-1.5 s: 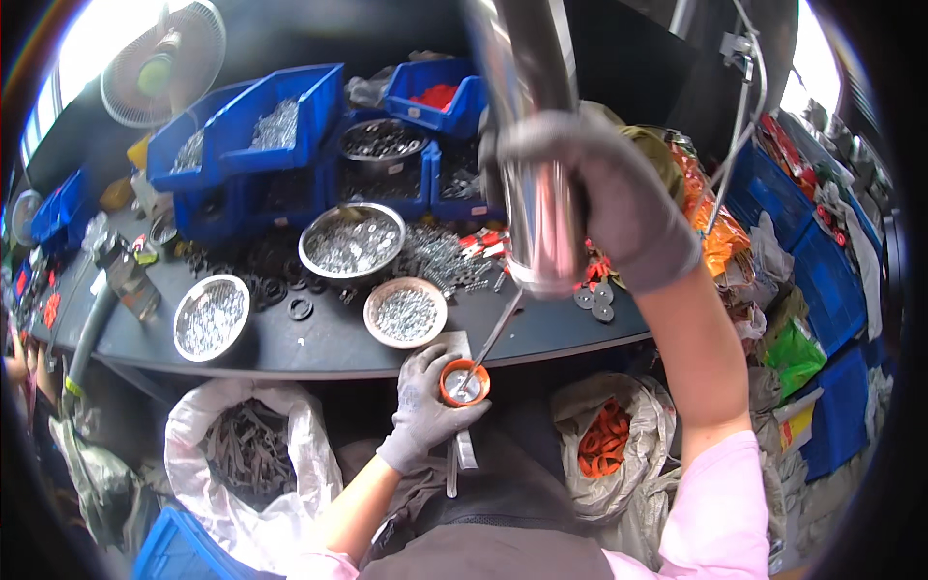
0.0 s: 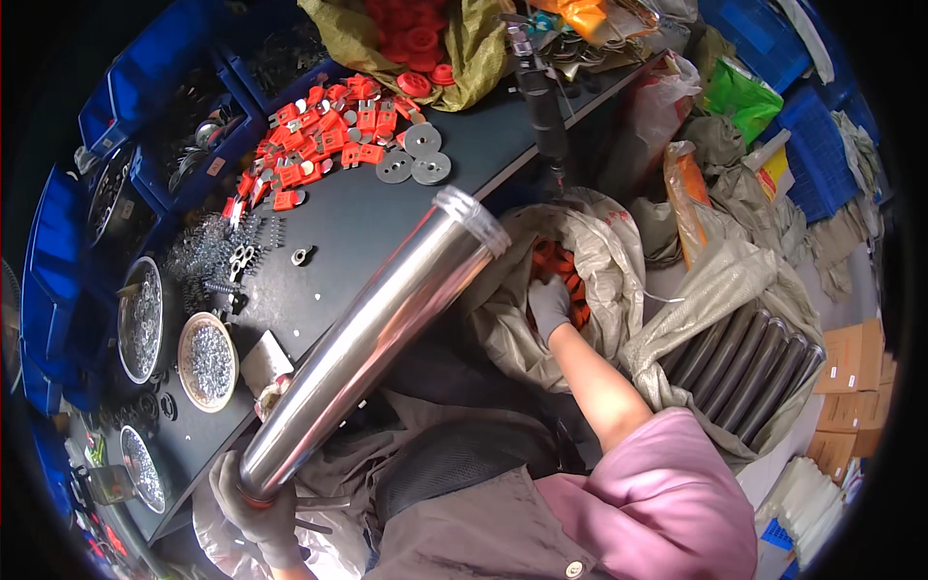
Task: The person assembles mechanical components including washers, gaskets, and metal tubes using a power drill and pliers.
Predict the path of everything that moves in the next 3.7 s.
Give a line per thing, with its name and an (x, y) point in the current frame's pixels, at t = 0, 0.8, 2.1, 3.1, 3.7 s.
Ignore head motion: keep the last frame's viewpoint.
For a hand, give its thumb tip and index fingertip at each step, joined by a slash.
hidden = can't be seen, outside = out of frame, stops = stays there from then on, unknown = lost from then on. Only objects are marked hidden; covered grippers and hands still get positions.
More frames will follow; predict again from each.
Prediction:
shiny metal tube: (370, 344) (384, 473) (179, 334) outside hidden
caulking gun handle with orange collar and rod: (262, 502) (263, 553) (219, 561) (241, 560) (257, 576)
left hand: (272, 483)/(229, 454) (298, 557)/(272, 518) (230, 533)/(186, 522) outside/(160, 527) outside
right hand: (529, 277)/(535, 279) (527, 577)/(397, 510) (263, 273)/(258, 324) (343, 496)/(341, 500) (241, 514)/(236, 500)

